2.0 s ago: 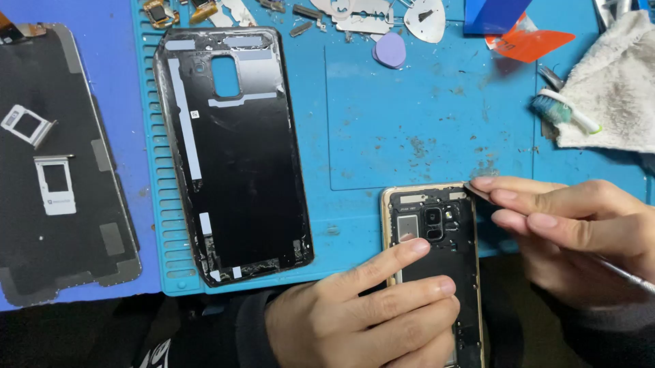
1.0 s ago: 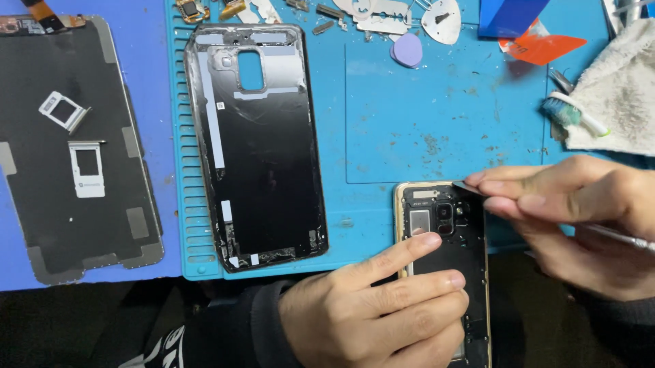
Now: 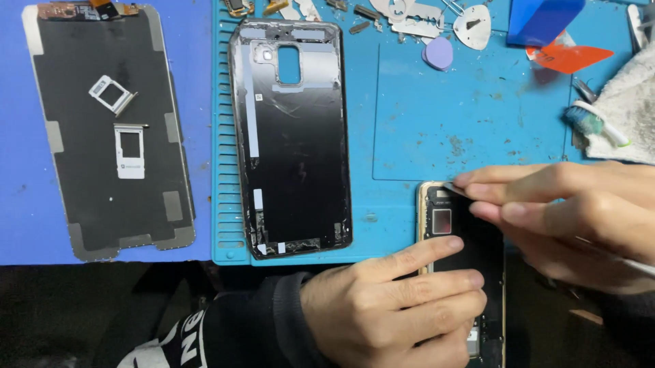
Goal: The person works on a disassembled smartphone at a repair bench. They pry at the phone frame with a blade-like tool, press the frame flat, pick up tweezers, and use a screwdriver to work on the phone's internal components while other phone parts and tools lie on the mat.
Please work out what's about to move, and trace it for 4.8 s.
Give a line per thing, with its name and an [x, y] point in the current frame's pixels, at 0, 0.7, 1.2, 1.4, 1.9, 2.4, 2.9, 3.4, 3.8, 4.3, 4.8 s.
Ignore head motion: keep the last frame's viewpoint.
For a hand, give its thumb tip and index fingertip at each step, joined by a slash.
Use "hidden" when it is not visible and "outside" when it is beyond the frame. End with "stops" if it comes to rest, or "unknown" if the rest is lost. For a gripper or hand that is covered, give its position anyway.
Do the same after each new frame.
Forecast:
opened gold-framed smartphone: [462, 281] [463, 282] [463, 287] [466, 283] [496, 298] [502, 308] [521, 312] [532, 317] [534, 315] [527, 308] [516, 303]
metal spatula pry tool: [563, 235] [545, 277] [567, 202] [598, 206] outside stops
white and green toothbrush: [599, 124] [599, 124] [599, 124] [599, 124] [599, 124] [642, 111] outside [500, 234] [545, 249] [553, 251] [560, 229]
left hand: [467, 327]/[451, 328] [464, 334]/[457, 331] [466, 333]/[456, 328] [470, 327]/[453, 328] [499, 329]/[496, 334] [503, 329]/[510, 335] [543, 335]/[548, 333] [558, 340]/[566, 325] [561, 331]/[562, 328] [553, 324]/[557, 328] [549, 326]/[545, 325]
right hand: [497, 219]/[519, 223] [484, 252]/[491, 241] [470, 207]/[504, 207] [573, 222]/[590, 226] [586, 221]/[624, 216] outside [649, 193]/[637, 195] [541, 262]/[520, 237] [559, 260]/[547, 245] [557, 270]/[548, 243] [511, 250]/[515, 228]

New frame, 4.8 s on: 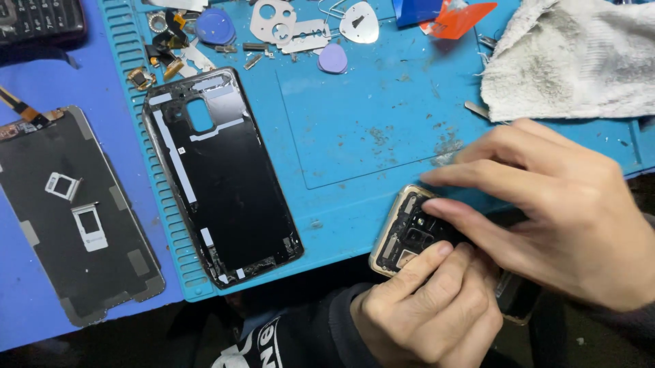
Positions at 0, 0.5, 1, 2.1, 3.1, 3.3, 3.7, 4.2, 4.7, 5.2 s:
opened gold-framed smartphone: [461, 258] [452, 255] [452, 257] [455, 263] [427, 242] [427, 242] [424, 240] [421, 246] [426, 248] [427, 249]
white and green toothbrush: [490, 176] [487, 152] [487, 152] [487, 152] [497, 173] [498, 167] [483, 216] [457, 208] [594, 250] [505, 213]
left hand: [491, 271]/[492, 272] [496, 280]/[502, 279] [495, 279]/[496, 282] [479, 276]/[490, 278] [455, 262]/[466, 251] [454, 264]/[464, 253] [453, 255]/[461, 257] [453, 256]/[460, 257] [455, 261]/[466, 258] [449, 264]/[466, 260]
right hand: [446, 208]/[439, 187] [448, 195]/[437, 194] [444, 186]/[451, 190] [520, 166]/[478, 120] [506, 178]/[495, 143] [515, 180]/[485, 120] [498, 229]/[475, 205] [477, 214]/[442, 200] [596, 262]/[581, 243] [529, 231]/[494, 210]

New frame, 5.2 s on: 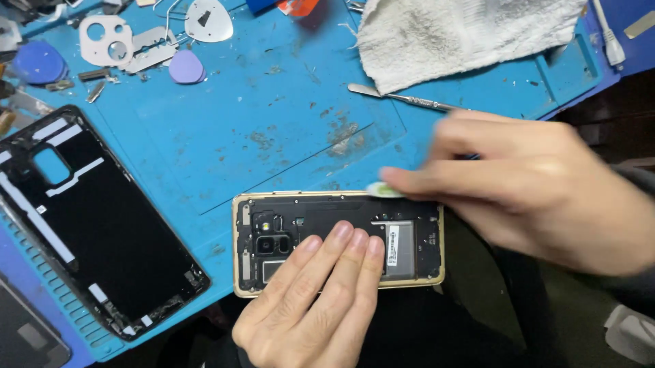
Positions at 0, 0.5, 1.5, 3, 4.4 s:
opened gold-framed smartphone: [339, 243] [333, 240] [390, 323] [304, 296] [314, 295]
white and green toothbrush: [401, 191] [513, 123] [401, 119] [319, 196] [277, 212]
left hand: [364, 254]/[379, 247] [357, 254]/[374, 242] outside [320, 302]/[322, 295] [330, 297]/[333, 292]
right hand: [444, 201]/[399, 187] [541, 120]/[527, 94] [425, 270]/[416, 260] [374, 201]/[347, 174] [356, 198]/[293, 198]

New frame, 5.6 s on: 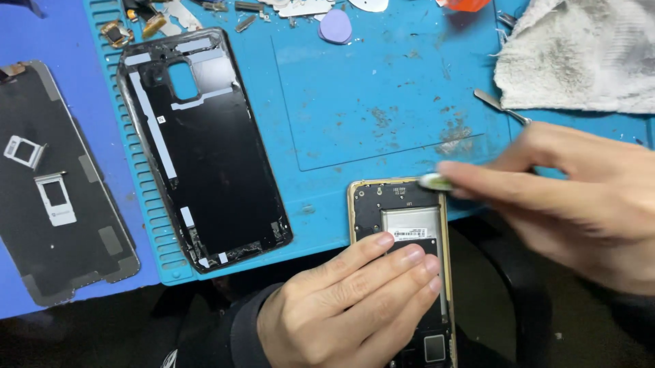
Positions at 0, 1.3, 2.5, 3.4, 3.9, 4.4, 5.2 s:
opened gold-framed smartphone: [403, 278] [387, 265] [395, 261] [383, 280] [411, 233] [399, 229] [390, 239]
white and green toothbrush: [453, 184] hidden hidden [534, 153] stops
left hand: [420, 296]/[435, 280] [395, 288]/[403, 276] [394, 288]/[403, 274] [341, 322]/[343, 323] [390, 223]/[411, 200] [427, 266]/[454, 226] [436, 248]/[462, 223]
right hand: [477, 202]/[447, 178] [403, 222]/[383, 192] [407, 257]/[373, 211] [420, 283]/[383, 198] [472, 289]/[487, 189] [473, 290]/[486, 194] [492, 213]/[475, 198]

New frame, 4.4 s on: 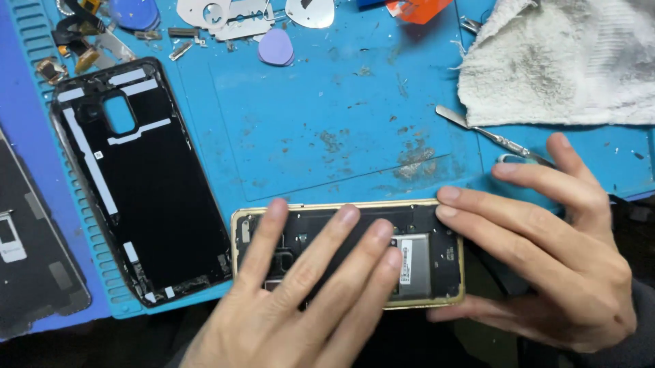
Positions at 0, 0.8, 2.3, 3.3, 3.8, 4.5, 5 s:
opened gold-framed smartphone: [348, 256] [344, 263] [347, 255] [350, 255] [350, 255] [357, 256] [358, 244]
left hand: [373, 300]/[400, 258] [391, 275]/[417, 249] [406, 276]/[424, 251] [421, 272]/[434, 252] [423, 271]/[437, 254] [418, 269]/[450, 254] [429, 262]/[448, 243]
right hand: [435, 319]/[446, 215] [457, 233]/[437, 217] [489, 232]/[452, 210] stops

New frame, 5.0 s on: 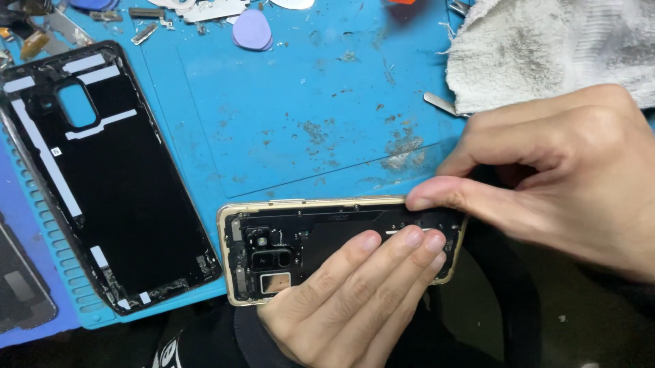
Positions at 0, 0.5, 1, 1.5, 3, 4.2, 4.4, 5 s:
opened gold-framed smartphone: [343, 248] [346, 248] [346, 246] [342, 249] [344, 248] [329, 262] stops
left hand: [418, 265]/[437, 245] [425, 263]/[441, 247] [424, 262]/[437, 247] [415, 270]/[435, 248] [415, 282]/[429, 260] [399, 299]/[411, 277] [397, 299]/[408, 270] [403, 299]/[411, 268]

